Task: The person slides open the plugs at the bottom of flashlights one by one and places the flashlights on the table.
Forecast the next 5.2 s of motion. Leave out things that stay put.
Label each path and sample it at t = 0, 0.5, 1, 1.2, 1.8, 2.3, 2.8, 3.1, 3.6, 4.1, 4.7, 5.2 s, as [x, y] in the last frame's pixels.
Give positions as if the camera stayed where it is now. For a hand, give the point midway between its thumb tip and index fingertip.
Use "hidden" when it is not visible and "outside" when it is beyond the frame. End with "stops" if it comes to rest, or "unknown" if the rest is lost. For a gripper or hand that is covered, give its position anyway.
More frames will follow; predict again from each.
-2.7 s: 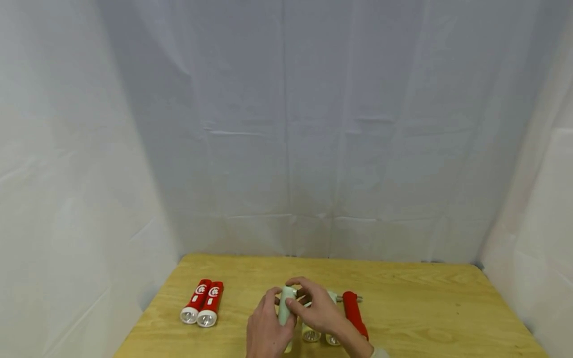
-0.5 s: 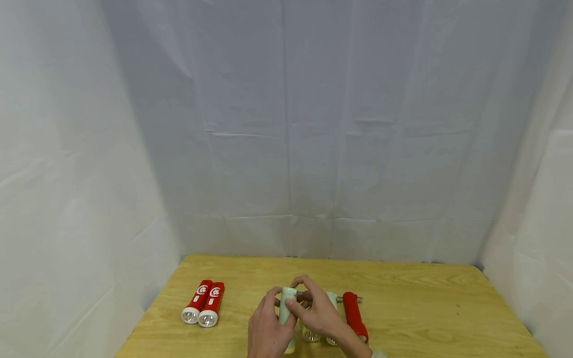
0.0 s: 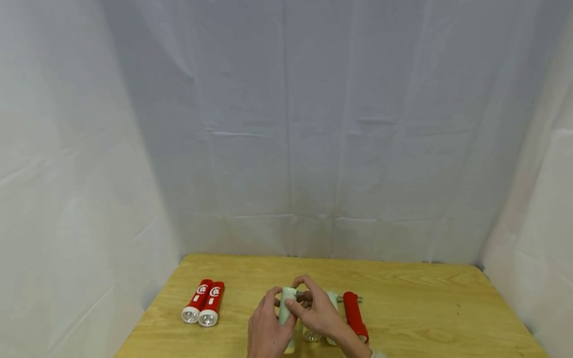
left hand: [284, 295] [283, 295] [282, 296] [282, 295] [282, 292] [284, 289] [278, 287] stops
right hand: [281, 289] [281, 289] [280, 290] [280, 289] [282, 285] [289, 281] [288, 297] [281, 310] [270, 323] stops

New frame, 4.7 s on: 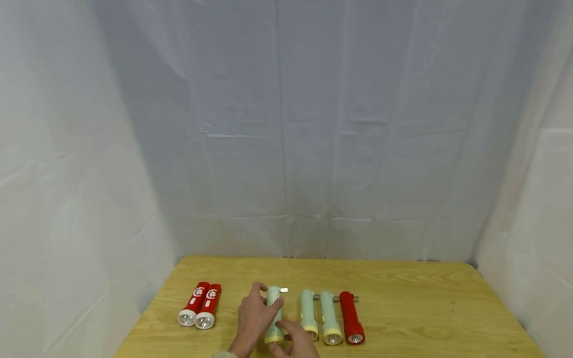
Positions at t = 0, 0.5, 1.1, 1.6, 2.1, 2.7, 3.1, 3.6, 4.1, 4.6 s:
pale green flashlight with yellow rim: [274, 315] [276, 316] [279, 314] [282, 313] [283, 313] stops
left hand: [269, 290] [271, 290] [274, 289] [277, 289] [279, 290] [282, 291] [282, 290] stops
right hand: [266, 328] [267, 324] [269, 322] [267, 323] [266, 319] [266, 317] [267, 317] [268, 318] [269, 316] [273, 309]

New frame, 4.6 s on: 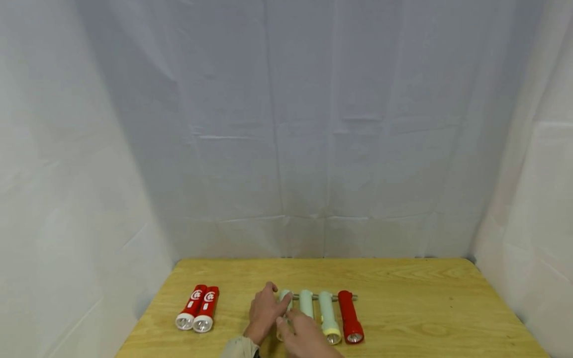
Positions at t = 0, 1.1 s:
left hand: [277, 289] [259, 286]
right hand: [272, 310] [280, 298]

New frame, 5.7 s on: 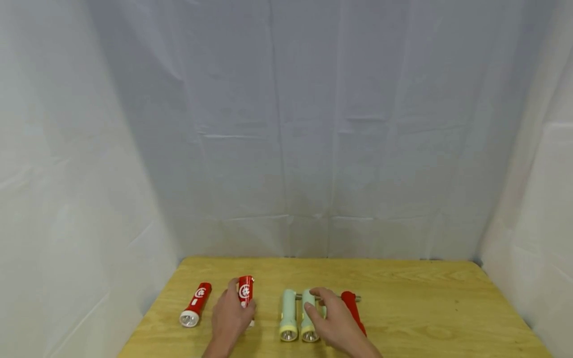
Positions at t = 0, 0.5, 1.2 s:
red and white flashlight with logo: [245, 300] [252, 301] [259, 304]
left hand: [239, 286] [243, 286] [252, 287]

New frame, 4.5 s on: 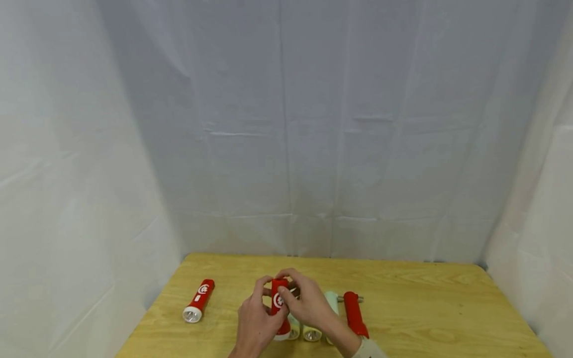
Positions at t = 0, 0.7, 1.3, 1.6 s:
right hand: [269, 280] [272, 281] [272, 278] [277, 272]

